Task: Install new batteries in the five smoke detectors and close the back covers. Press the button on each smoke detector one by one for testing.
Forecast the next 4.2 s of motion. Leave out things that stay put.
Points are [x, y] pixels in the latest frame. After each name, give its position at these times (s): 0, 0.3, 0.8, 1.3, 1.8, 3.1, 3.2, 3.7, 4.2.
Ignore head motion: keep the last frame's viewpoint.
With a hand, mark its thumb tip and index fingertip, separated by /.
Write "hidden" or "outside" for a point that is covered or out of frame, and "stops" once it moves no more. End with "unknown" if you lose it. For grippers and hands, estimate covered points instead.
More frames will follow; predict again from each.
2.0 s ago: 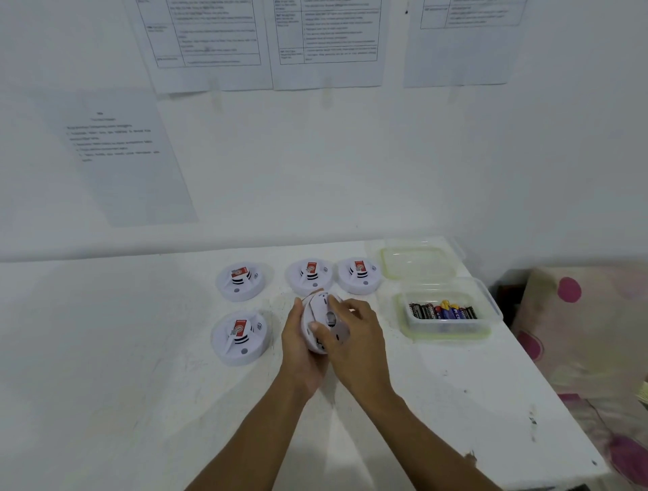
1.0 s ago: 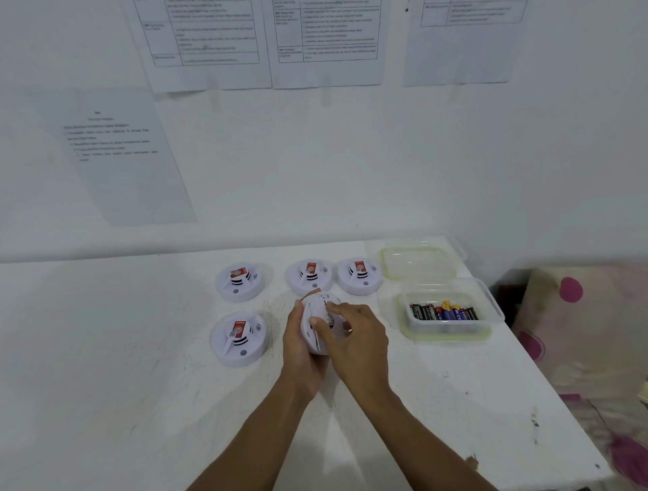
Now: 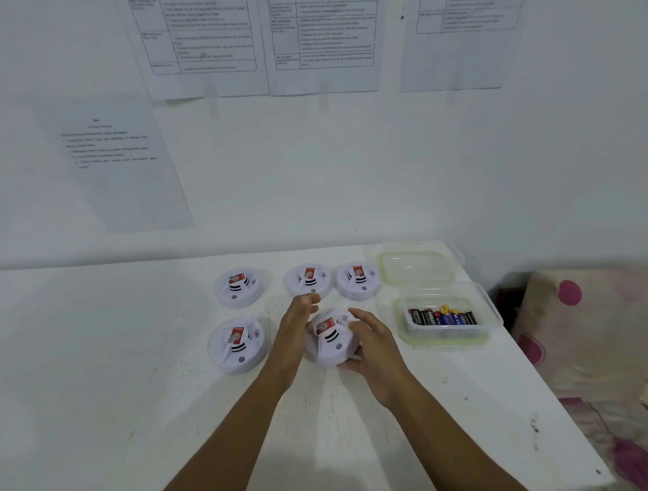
round white smoke detector: [331, 336] [343, 327] [349, 326] [351, 329] [351, 329] [348, 334] stops
left hand: [309, 297]/[323, 298] [321, 327]/[326, 320] [330, 330]/[328, 312] [331, 333]/[327, 312] [331, 335]/[328, 313] [329, 333]/[327, 316] stops
right hand: [351, 321]/[343, 310] [358, 326]/[358, 309] [351, 346]/[357, 303] [354, 349]/[359, 304] [353, 351]/[360, 306] [364, 324]/[359, 310] stops

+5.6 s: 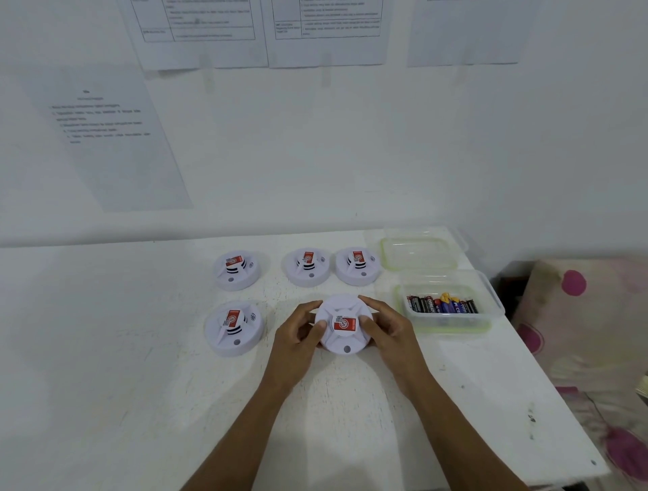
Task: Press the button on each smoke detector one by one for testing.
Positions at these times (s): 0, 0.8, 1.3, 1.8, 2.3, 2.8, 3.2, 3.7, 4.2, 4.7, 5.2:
round white smoke detector: [233, 327] [233, 327] [233, 327] [230, 326] [248, 327] [251, 332] [254, 332] stops
left hand: [322, 319]/[324, 303] [328, 320]/[326, 309] [324, 315]/[329, 312] [262, 333]/[244, 297] [256, 353]/[240, 307] [241, 335]/[245, 311] stops
right hand: [362, 318]/[358, 299] [363, 320]/[359, 304] [362, 314]/[359, 301] [316, 312]/[305, 306] [251, 342]/[267, 305] [256, 351]/[269, 310] [257, 351]/[278, 308] [259, 346]/[274, 309] [276, 326]/[274, 308] stops

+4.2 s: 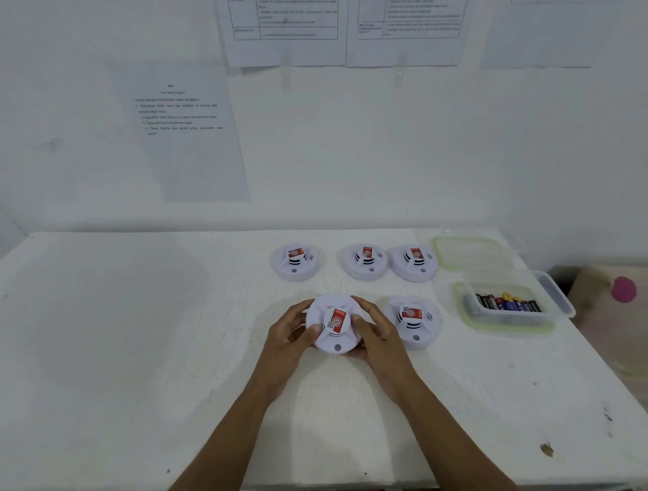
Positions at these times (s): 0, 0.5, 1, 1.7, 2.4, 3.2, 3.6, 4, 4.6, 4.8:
round white smoke detector: [335, 323] [335, 324] [335, 323] [333, 324] [334, 324] [334, 324] [334, 324] [323, 324] stops
left hand: [319, 324]/[319, 303] [318, 323]/[316, 304] [315, 320]/[315, 303] [315, 321]/[315, 303] [315, 321]/[316, 304] [316, 320]/[315, 304] [315, 321]/[315, 304] [305, 317]/[308, 304] [297, 314]/[298, 307] [286, 289]/[277, 282]
right hand: [353, 316]/[348, 298] [353, 315]/[348, 299] [351, 316]/[347, 299] [352, 317]/[348, 299] [351, 318]/[348, 301] [349, 318]/[348, 301] [350, 318]/[350, 301] [343, 318]/[341, 297] [343, 309]/[338, 297] [335, 292]/[329, 283]

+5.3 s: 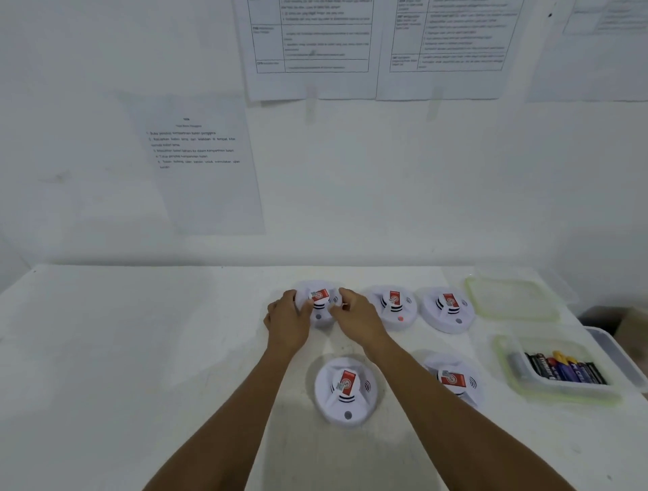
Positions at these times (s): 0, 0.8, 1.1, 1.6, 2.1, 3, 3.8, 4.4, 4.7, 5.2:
round white smoke detector: [320, 303] [333, 283] [335, 284] [334, 284] [333, 288] [336, 290] [332, 291] [325, 297] [319, 300] [317, 301]
left hand: [309, 299]/[302, 302] [321, 289]/[314, 277] [323, 290]/[315, 278] [322, 290]/[315, 278] [321, 294]/[314, 281] [320, 289]/[316, 281] [316, 290]/[312, 283] [309, 294]/[307, 288] [302, 298]/[302, 293] [301, 296]/[302, 292]
right hand: [331, 306]/[331, 307] [333, 300]/[345, 266] [334, 301]/[346, 267] [337, 298]/[346, 268] [352, 279]/[349, 270] [354, 281]/[352, 272] [349, 283]/[348, 274] [342, 290]/[342, 281] [335, 295]/[334, 287] [332, 295]/[331, 287]

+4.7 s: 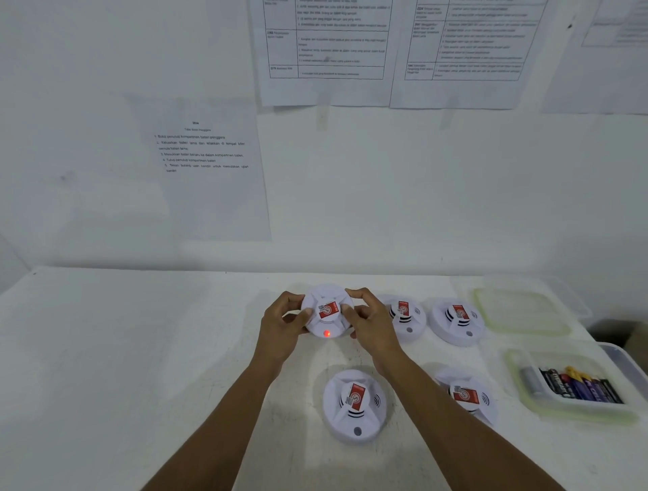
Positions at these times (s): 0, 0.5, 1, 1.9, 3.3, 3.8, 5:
round white smoke detector: [403, 317] [403, 317] [403, 317] [405, 317] [429, 306] [430, 310] [431, 313]
left hand: [310, 308]/[309, 302] [308, 306]/[309, 301] [306, 303]/[306, 305] [393, 332]/[382, 311] [415, 306]/[416, 283] [415, 310]/[410, 287] [415, 313]/[415, 289]
right hand: [344, 305]/[343, 297] [340, 305]/[339, 297] [341, 308]/[343, 301] [429, 309]/[421, 302] [426, 330]/[438, 284] [426, 333]/[442, 289] [447, 304]/[444, 292]

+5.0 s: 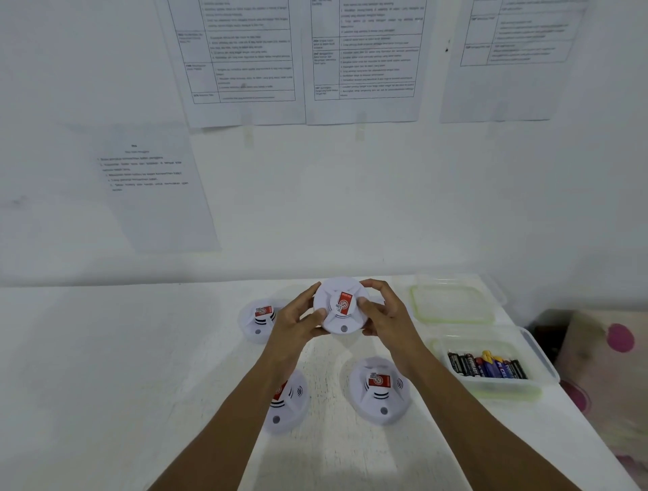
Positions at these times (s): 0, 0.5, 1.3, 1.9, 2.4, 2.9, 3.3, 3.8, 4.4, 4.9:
round white smoke detector: [341, 305] [343, 306] [346, 307] [346, 305] [344, 304] [342, 303] [342, 303] [333, 316] [327, 319] [326, 317]
left hand: [328, 306]/[330, 284] [329, 306]/[331, 286] [331, 302]/[334, 286] [330, 301]/[334, 285] [329, 301]/[335, 285] [327, 300]/[332, 284] [338, 318]/[330, 283] [328, 337]/[317, 290] [323, 333]/[316, 304] [327, 331]/[314, 286]
right hand: [359, 297]/[358, 286] [360, 298]/[359, 288] [364, 298]/[363, 288] [364, 298]/[363, 287] [362, 296]/[362, 286] [359, 294]/[359, 285] [358, 295]/[357, 285] [346, 337]/[347, 295] [338, 333]/[337, 312] [351, 330]/[344, 293]

